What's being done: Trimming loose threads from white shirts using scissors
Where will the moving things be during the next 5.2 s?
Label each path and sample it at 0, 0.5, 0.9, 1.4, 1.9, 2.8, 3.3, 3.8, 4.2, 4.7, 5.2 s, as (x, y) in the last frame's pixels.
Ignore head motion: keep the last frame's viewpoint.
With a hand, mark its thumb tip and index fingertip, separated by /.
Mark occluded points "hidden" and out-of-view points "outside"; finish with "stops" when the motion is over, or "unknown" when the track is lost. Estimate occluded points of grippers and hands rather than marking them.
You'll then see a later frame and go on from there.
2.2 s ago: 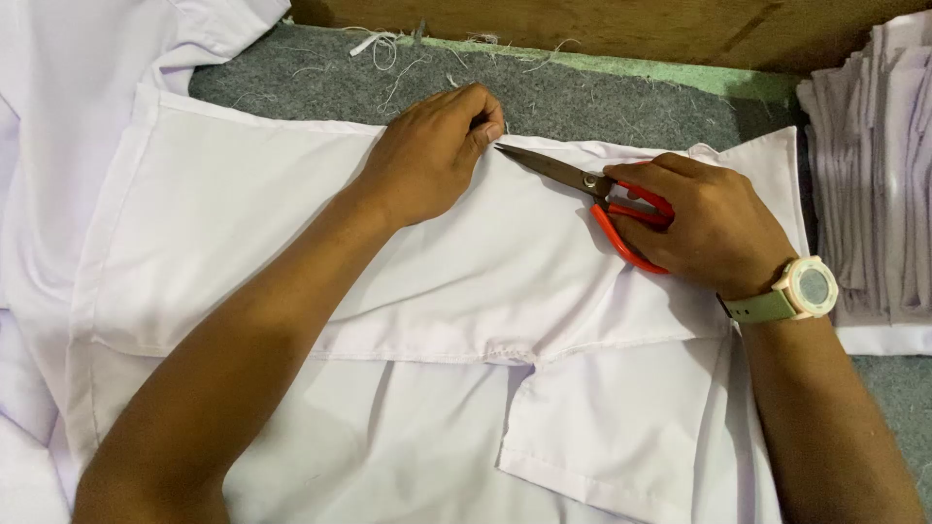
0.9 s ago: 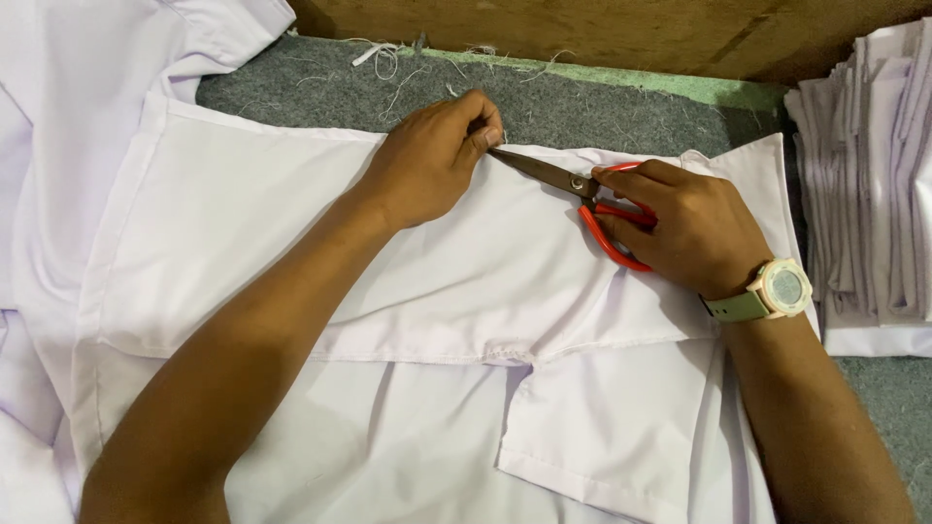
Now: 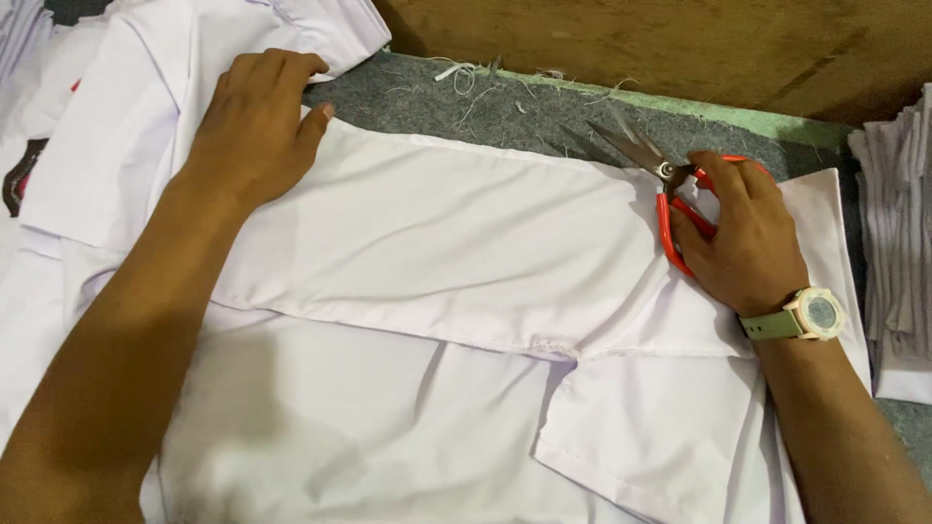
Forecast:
red-handled scissors: (668, 173) (686, 177) (690, 182) (651, 356) (679, 390) (560, 242) (569, 241) (569, 244) (569, 242) (569, 239) (561, 240)
white shirt with blue collar label: (502, 342) (496, 349) (521, 362) (528, 362) (534, 373) (521, 352) stops
left hand: (322, 111)/(322, 72) (341, 347)/(344, 284) (331, 417)/(344, 411) (396, 431)/(363, 353) (344, 444)/(316, 416) (464, 208)/(463, 209) (455, 203)/(462, 197) (461, 200)/(458, 198) (455, 192)/(455, 195) (453, 187)/(456, 200) (447, 184)/(459, 196)
right hand: (676, 208)/(694, 156) (686, 209)/(707, 153) (695, 217)/(705, 165) (621, 412)/(665, 324) (722, 455)/(694, 370) (580, 278)/(569, 215) (584, 275)/(585, 221) (581, 272)/(583, 223) (585, 277)/(581, 233) (586, 274)/(580, 228) (586, 274)/(571, 227)

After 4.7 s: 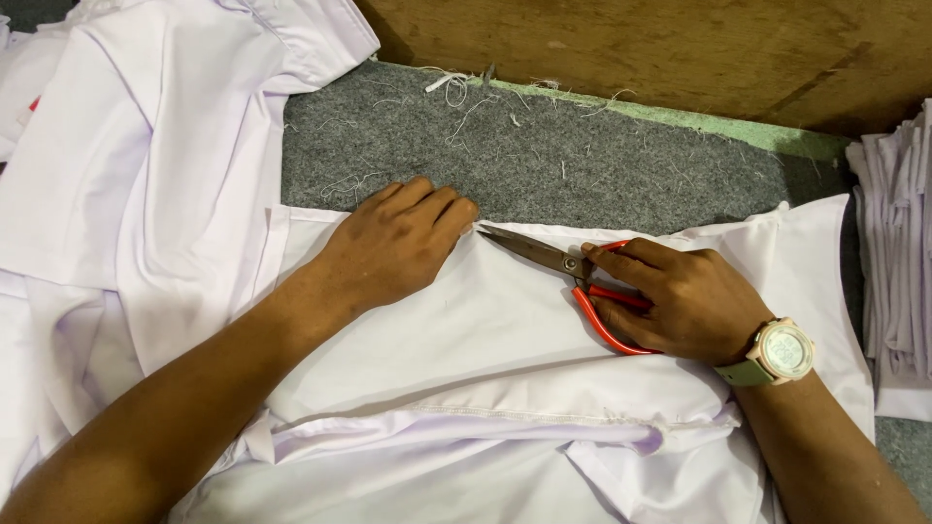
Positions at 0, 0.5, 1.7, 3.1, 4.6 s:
left hand: (453, 213)/(456, 226) (447, 211)/(459, 222) (426, 188)/(445, 182) (457, 233)/(463, 222) (463, 218)/(448, 219)

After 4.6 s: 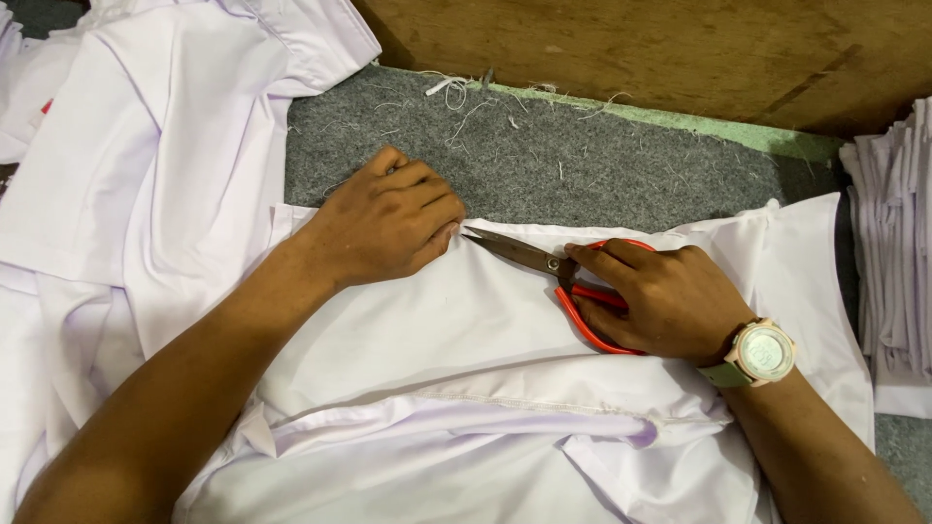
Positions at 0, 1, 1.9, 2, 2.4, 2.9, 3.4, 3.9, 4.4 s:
left hand: (462, 218)/(448, 219) (446, 215)/(445, 226) (395, 242)/(383, 223) (369, 220)/(377, 231) (319, 143)/(374, 68) (380, 271)/(380, 251) (348, 240)/(352, 246) (348, 269)/(339, 281) (276, 161)/(294, 75)

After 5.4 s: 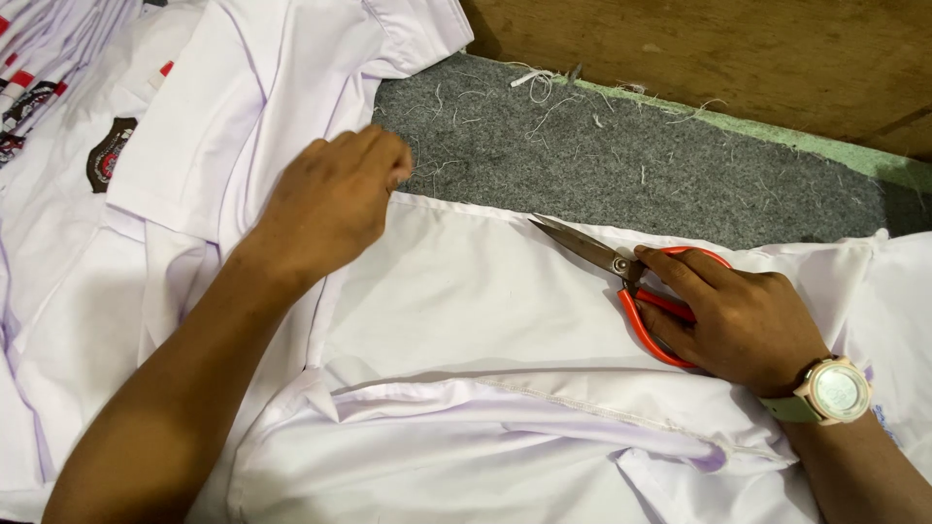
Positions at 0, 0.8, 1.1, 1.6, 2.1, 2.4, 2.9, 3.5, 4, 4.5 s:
red-handled scissors: (623, 266) (624, 266) (624, 266) (521, 236) (524, 225) (532, 218) (544, 205) (567, 184) stops
left hand: (389, 169)/(393, 180) (399, 206)/(410, 202) (399, 200)/(406, 200) (382, 188)/(387, 198) (367, 188)/(403, 174) (403, 220)/(394, 223) (365, 155)/(406, 96) (516, 308)/(518, 289) (377, 126)/(431, 80) (398, 200)/(395, 169)
right hand: (643, 307)/(647, 252) (645, 308)/(646, 250) (645, 308)/(648, 250) (546, 267)/(536, 221) (544, 254)/(539, 213) (539, 256)/(540, 205) (547, 242)/(557, 192) (571, 224)/(577, 178) (574, 230)/(577, 181) (565, 227)/(576, 177)

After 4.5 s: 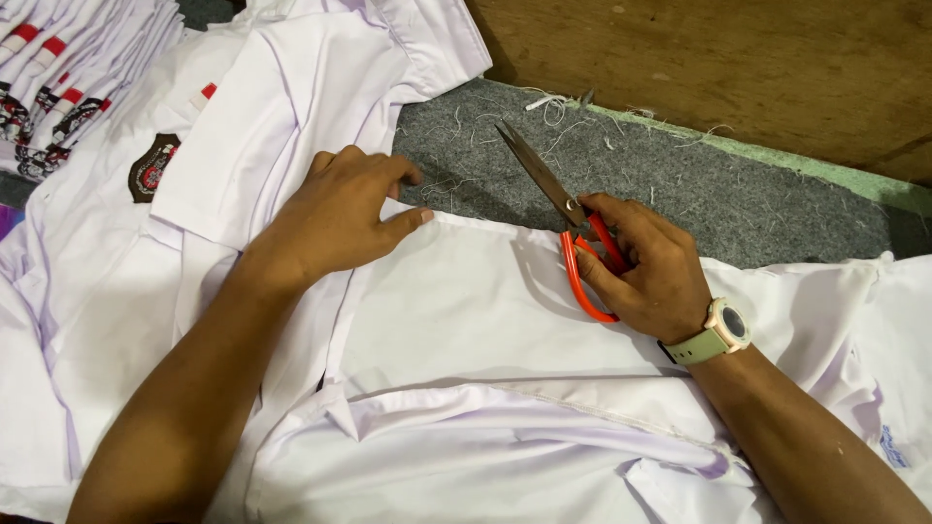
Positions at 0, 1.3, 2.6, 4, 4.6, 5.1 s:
red-handled scissors: (572, 210) (575, 210) (531, 273) (555, 234) (899, 219) outside
white shirt with blue collar label: (600, 393) (600, 393) (600, 393) (596, 386) (562, 380) (571, 383)
left hand: (416, 218)/(412, 188) (444, 227)/(454, 187) (389, 171)/(422, 133) (394, 190)/(401, 174) (339, 150)/(343, 121) (541, 406)/(551, 346)
right hand: (574, 246)/(585, 199) (573, 247)/(585, 201) (549, 296)/(544, 255) (557, 271)/(560, 219) (887, 282)/(928, 217) outside

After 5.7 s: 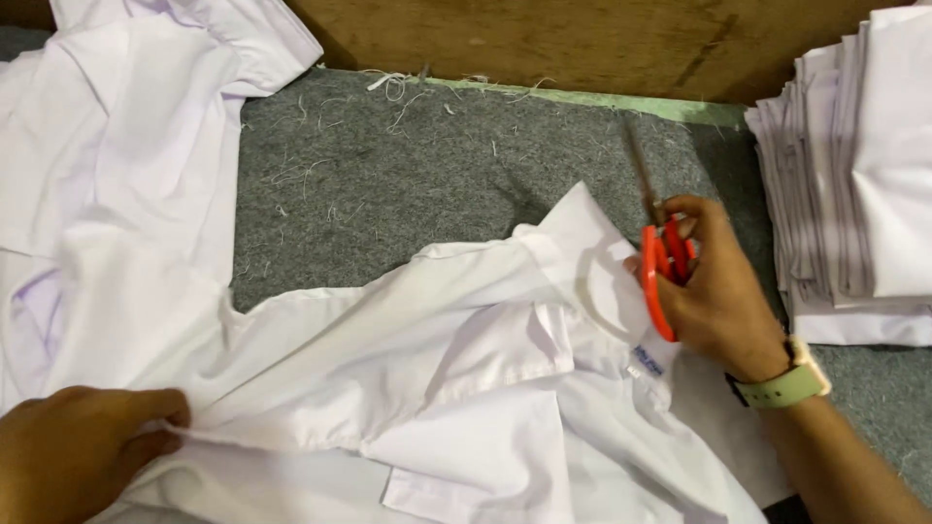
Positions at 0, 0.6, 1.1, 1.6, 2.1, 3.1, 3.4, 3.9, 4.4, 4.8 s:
red-handled scissors: (658, 215) (664, 196) (633, 264) (634, 270) (612, 269) (615, 259) (618, 273) (605, 277) stops
white shirt with blue collar label: (437, 400) (480, 397) (495, 365) (499, 367) (501, 369) (498, 372) (499, 373) stops
left hand: (180, 440)/(184, 425) (513, 252)/(530, 236) (525, 230)/(533, 224) (527, 221)/(521, 221) (523, 221)/(523, 223) (459, 162)/(497, 134) (513, 223)/(524, 218) (507, 230)/(517, 228) (509, 217)/(506, 220) (505, 221)/(510, 225)
right hand: (634, 262)/(665, 209) (654, 238)/(673, 191) (653, 297)/(642, 252) (651, 300)/(643, 257) (633, 302)/(622, 255) (639, 294)/(627, 249) (634, 304)/(631, 259) (624, 309)/(613, 264) (618, 303)/(608, 263) (617, 305)/(607, 264)

